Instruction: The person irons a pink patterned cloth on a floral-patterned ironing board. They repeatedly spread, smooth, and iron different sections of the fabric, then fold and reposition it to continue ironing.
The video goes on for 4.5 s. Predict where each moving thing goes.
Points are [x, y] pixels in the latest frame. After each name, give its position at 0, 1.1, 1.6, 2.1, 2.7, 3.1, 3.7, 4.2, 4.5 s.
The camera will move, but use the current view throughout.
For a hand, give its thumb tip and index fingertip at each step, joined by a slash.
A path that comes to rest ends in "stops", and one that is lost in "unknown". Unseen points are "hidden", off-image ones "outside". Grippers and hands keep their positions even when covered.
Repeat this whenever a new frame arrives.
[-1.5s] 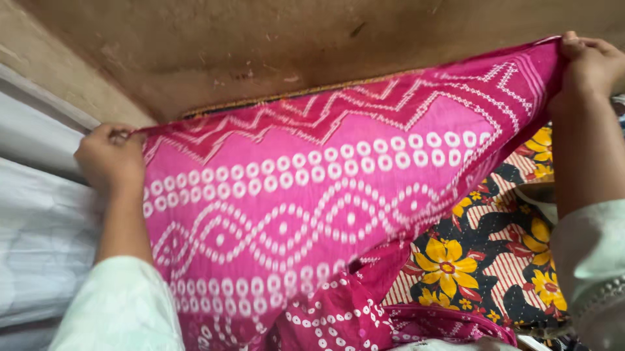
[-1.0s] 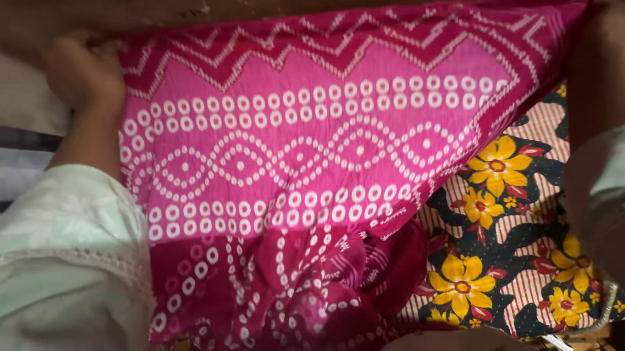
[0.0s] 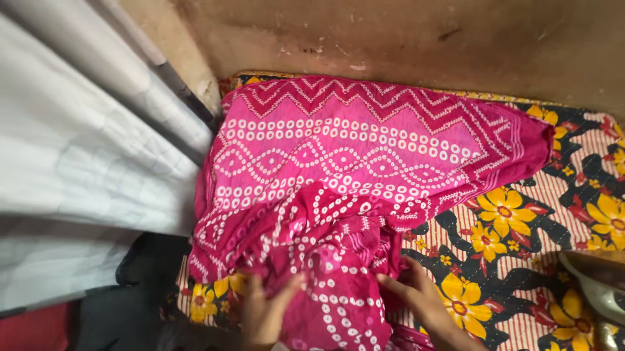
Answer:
pink patterned cloth: [327, 195] [352, 221] [349, 217] [351, 215] [354, 222] [364, 228] [371, 226] stops
white and blue electric iron: [600, 283] [600, 283] [600, 283] [600, 283] [600, 283] [600, 283] [600, 283] outside [576, 290]
left hand: [292, 279]/[270, 261] [344, 305]/[319, 272] [409, 320]/[394, 279] outside [347, 295]/[346, 274] [311, 291]/[317, 282] [300, 289]/[302, 289] [431, 321]/[440, 258] [420, 332]/[410, 247]
right hand: [389, 276]/[397, 262] [444, 286]/[455, 279] [406, 255]/[403, 253] [393, 271]/[381, 271] [537, 339]/[502, 324] outside outside outside [596, 287]/[591, 283]

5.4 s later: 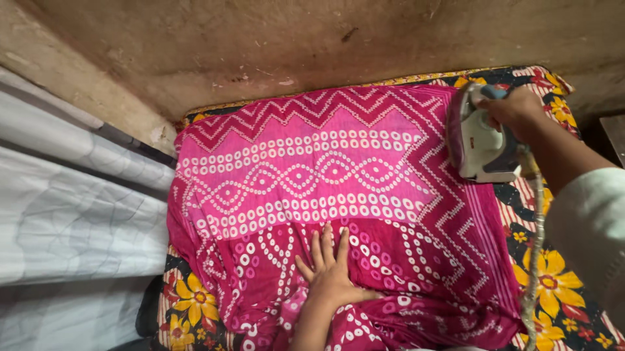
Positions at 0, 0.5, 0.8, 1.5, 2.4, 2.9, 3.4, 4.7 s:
pink patterned cloth: [332, 219] [332, 219] [332, 219] [313, 214] [263, 207] [268, 212] [282, 212] [274, 212]
white and blue electric iron: [485, 137] [450, 108] [404, 86] [298, 101] [211, 130] [203, 165] [261, 165] [232, 188]
left hand: [379, 295]/[340, 227] [355, 181]/[340, 169] [326, 133]/[312, 117] [235, 116]/[225, 116] [211, 181]/[194, 170] [195, 227]/[174, 221] [172, 246]/[162, 231] [210, 229]/[200, 212]
right hand: [477, 102]/[497, 119] [431, 100]/[449, 93] [397, 90]/[410, 77] [291, 102]/[308, 92] [208, 131]/[215, 117] [216, 172]/[227, 162] [298, 154]/[317, 147] [260, 190]/[280, 193]

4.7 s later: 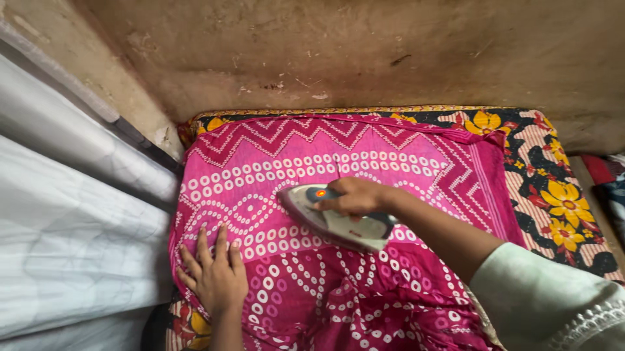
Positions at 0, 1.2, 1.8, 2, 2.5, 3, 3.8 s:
pink patterned cloth: [337, 239] [337, 239] [340, 245] [322, 242] [317, 246] [324, 235] [329, 234]
white and blue electric iron: [337, 214] [462, 199] [379, 219] [348, 205] [282, 239] [317, 220] [444, 239]
left hand: [236, 246]/[223, 225] [231, 244]/[220, 226] [184, 226]/[175, 231] [158, 227]/[152, 236] [162, 217]/[154, 222] [231, 297]/[200, 296] [301, 254]/[293, 234]
right hand: [318, 208]/[331, 211] [464, 166]/[477, 193] [365, 203]/[381, 205] [332, 186]/[350, 192] [268, 250]/[280, 233] [305, 218]/[314, 196] [429, 229]/[437, 212]

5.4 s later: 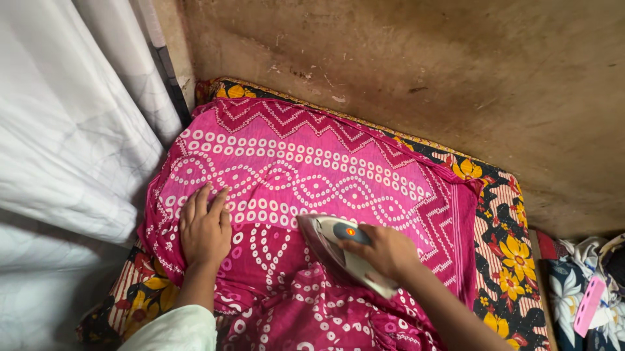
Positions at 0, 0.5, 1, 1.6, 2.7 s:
white and blue electric iron: [350, 253] [445, 297] [528, 275] [552, 291] outside
left hand: [226, 209]/[224, 189] [359, 262]/[354, 231] [411, 304]/[404, 255] [423, 310]/[419, 273] outside/[464, 319]
right hand: [344, 245]/[358, 238] [451, 273]/[454, 286] [591, 275]/[563, 282] [590, 321]/[566, 309] [569, 335]/[565, 335]

